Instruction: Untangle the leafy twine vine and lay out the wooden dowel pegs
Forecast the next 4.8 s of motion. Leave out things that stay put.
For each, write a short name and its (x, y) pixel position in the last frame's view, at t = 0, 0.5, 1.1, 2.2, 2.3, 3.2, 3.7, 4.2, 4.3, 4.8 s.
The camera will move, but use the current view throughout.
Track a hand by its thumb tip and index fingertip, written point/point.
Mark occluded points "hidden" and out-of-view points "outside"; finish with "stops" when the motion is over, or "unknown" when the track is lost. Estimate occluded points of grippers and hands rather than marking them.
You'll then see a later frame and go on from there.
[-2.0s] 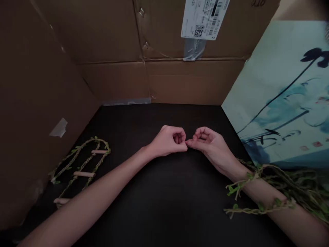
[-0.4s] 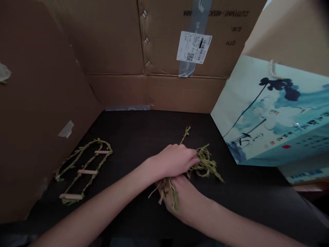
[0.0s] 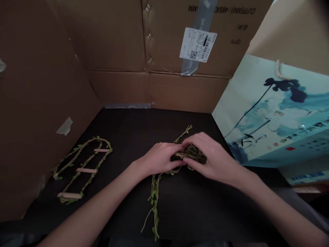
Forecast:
leafy twine vine bundle: (188, 155) (185, 149) (187, 147) (189, 147) (189, 145) (186, 147) (194, 145) (178, 134) stops
left hand: (184, 163)/(183, 157) (172, 142)/(174, 138) (157, 122)/(156, 122) (136, 116)/(137, 115) (130, 115)/(132, 114) unknown
right hand: (187, 164)/(184, 152) (192, 145)/(190, 148) (207, 132)/(213, 146) (256, 117)/(251, 116) (262, 116)/(258, 115) (256, 120)/(252, 120) (253, 120)/(250, 117) (253, 120)/(249, 118) (255, 120)/(251, 118) (258, 120)/(255, 118)

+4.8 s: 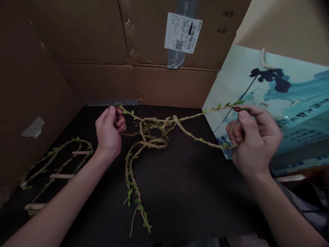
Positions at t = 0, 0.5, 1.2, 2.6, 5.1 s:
leafy twine vine bundle: (154, 132) (150, 132) (155, 133) (177, 149) (186, 157)
left hand: (116, 105)/(120, 115) (98, 101)/(107, 111) (153, 137)/(150, 124) (177, 157)/(173, 135) outside
right hand: (240, 113)/(238, 111) (244, 111)/(244, 112) (215, 120)/(210, 118) (178, 145)/(178, 141) (47, 231)/outside

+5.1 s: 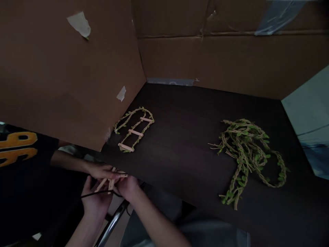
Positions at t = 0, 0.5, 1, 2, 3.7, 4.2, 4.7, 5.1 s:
bunch of wooden dowel pegs: (111, 180) (121, 181) (124, 184) (118, 181) (78, 181) (149, 119) (183, 96) (187, 104)
left hand: (95, 177)/(103, 173) (107, 180)/(109, 172) (109, 174)/(117, 172) (105, 175)/(108, 171) unknown
right hand: (124, 160)/(112, 167) (134, 169)/(123, 176) (133, 172)/(128, 179) (130, 172)/(123, 175) (87, 164)/(57, 173) (159, 104)/(147, 103) (193, 83)/(182, 89) (194, 92)/(187, 96)

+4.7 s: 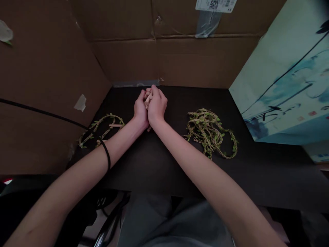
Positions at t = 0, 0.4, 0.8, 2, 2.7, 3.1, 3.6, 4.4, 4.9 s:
bunch of wooden dowel pegs: (149, 98) (154, 106) (158, 104) (158, 99) (166, 99) stops
single wooden dowel peg: hidden hidden hidden hidden hidden hidden hidden (142, 112) (151, 96)
left hand: (143, 90)/(149, 93) (151, 96)/(155, 93) (154, 93)/(161, 95) (151, 94)/(151, 92) (158, 109)/(156, 94) (159, 109)/(156, 94) (158, 110)/(153, 92) (139, 109)/(139, 100) (154, 96)/(151, 96)
right hand: (153, 85)/(146, 91) (157, 93)/(152, 98) (157, 108)/(157, 98) (151, 104)/(154, 92) (176, 100)/(174, 92) (182, 110)/(180, 105) (173, 124)/(178, 146) (155, 154)/(159, 164) (155, 162)/(156, 166)

